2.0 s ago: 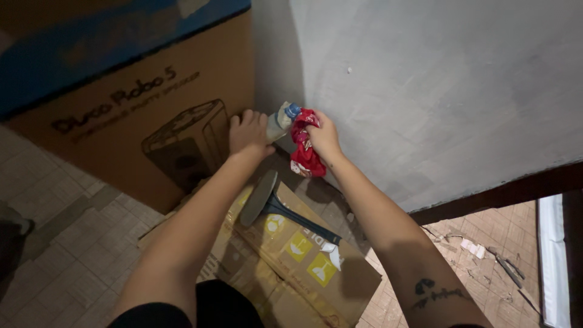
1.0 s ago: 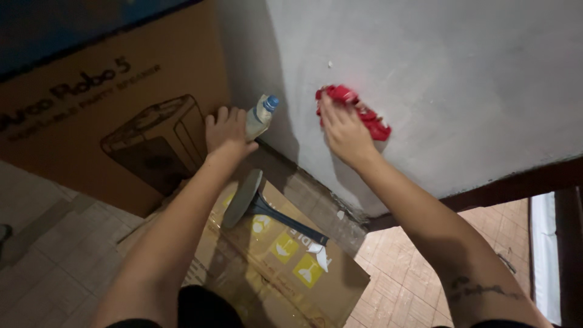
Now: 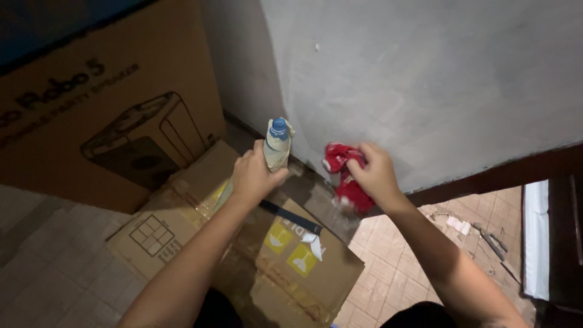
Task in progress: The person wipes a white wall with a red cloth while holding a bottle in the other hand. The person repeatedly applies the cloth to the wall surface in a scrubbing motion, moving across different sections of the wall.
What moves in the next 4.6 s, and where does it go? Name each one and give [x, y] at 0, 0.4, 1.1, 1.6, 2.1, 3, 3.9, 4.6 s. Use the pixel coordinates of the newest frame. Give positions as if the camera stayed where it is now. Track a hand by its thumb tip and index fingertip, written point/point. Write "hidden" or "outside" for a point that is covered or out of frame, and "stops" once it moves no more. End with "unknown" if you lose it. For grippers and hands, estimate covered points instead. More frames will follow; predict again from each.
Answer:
plastic bottle with blue neck: [276, 150] [282, 154] [282, 155] [286, 153] [281, 144] [267, 128] [256, 133] [251, 135]
red patterned cloth: [347, 178] [320, 190] [318, 154] [346, 146] [438, 48] [327, 89] outside outside
left hand: [286, 172]/[266, 147] [289, 174]/[272, 149] [291, 173]/[273, 147] [292, 175]/[276, 147] [289, 165]/[273, 139] [277, 150]/[257, 121] [269, 154]/[247, 128] [265, 154]/[242, 131]
right hand: [354, 162]/[355, 154] [331, 174]/[317, 175] [334, 145]/[332, 138] [370, 138]/[372, 131] [432, 65]/[466, 30] [325, 109]/[314, 87] outside [299, 47]/[296, 27]

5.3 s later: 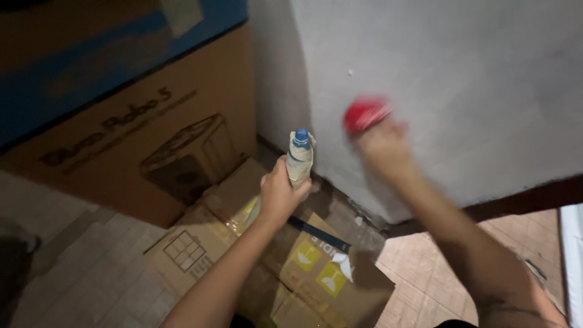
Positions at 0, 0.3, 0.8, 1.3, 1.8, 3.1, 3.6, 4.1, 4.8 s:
plastic bottle with blue neck: [299, 161] [317, 166] [361, 179] [365, 182] [396, 160] [437, 126] [406, 104] [425, 36] hidden
red patterned cloth: [370, 116] [364, 131] [514, 108] outside outside outside outside outside hidden
left hand: [308, 181]/[290, 155] [325, 187]/[310, 161] [363, 201]/[351, 170] [371, 207]/[359, 170] [406, 190]/[389, 146] [441, 169]/[418, 110] [420, 150]/[392, 92] [444, 103]/outside unknown
right hand: [364, 142]/[360, 124] [366, 161]/[362, 141] [471, 138]/[480, 106] outside outside outside outside outside unknown

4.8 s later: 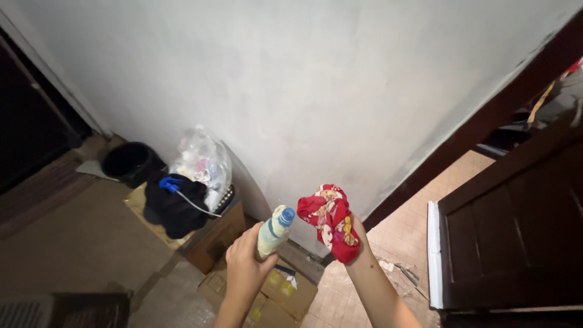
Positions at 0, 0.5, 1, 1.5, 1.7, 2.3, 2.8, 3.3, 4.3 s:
plastic bottle with blue neck: [271, 236] [276, 244] [278, 222] [360, 172] [379, 141] [383, 78] [351, 43] [329, 25] outside
red patterned cloth: [331, 220] [331, 230] [343, 236] [424, 175] [446, 147] outside outside outside outside
left hand: [275, 254]/[262, 223] [267, 273]/[262, 224] [276, 223]/[293, 206] [356, 209]/[347, 158] [382, 177]/[366, 128] [386, 109]/[371, 65] [351, 71]/[342, 32] [333, 56]/[323, 16] outside
right hand: [339, 198]/[323, 189] [345, 209]/[333, 190] [364, 211]/[347, 200] [426, 144]/[409, 143] [449, 112]/[435, 108] [441, 22]/outside outside outside outside

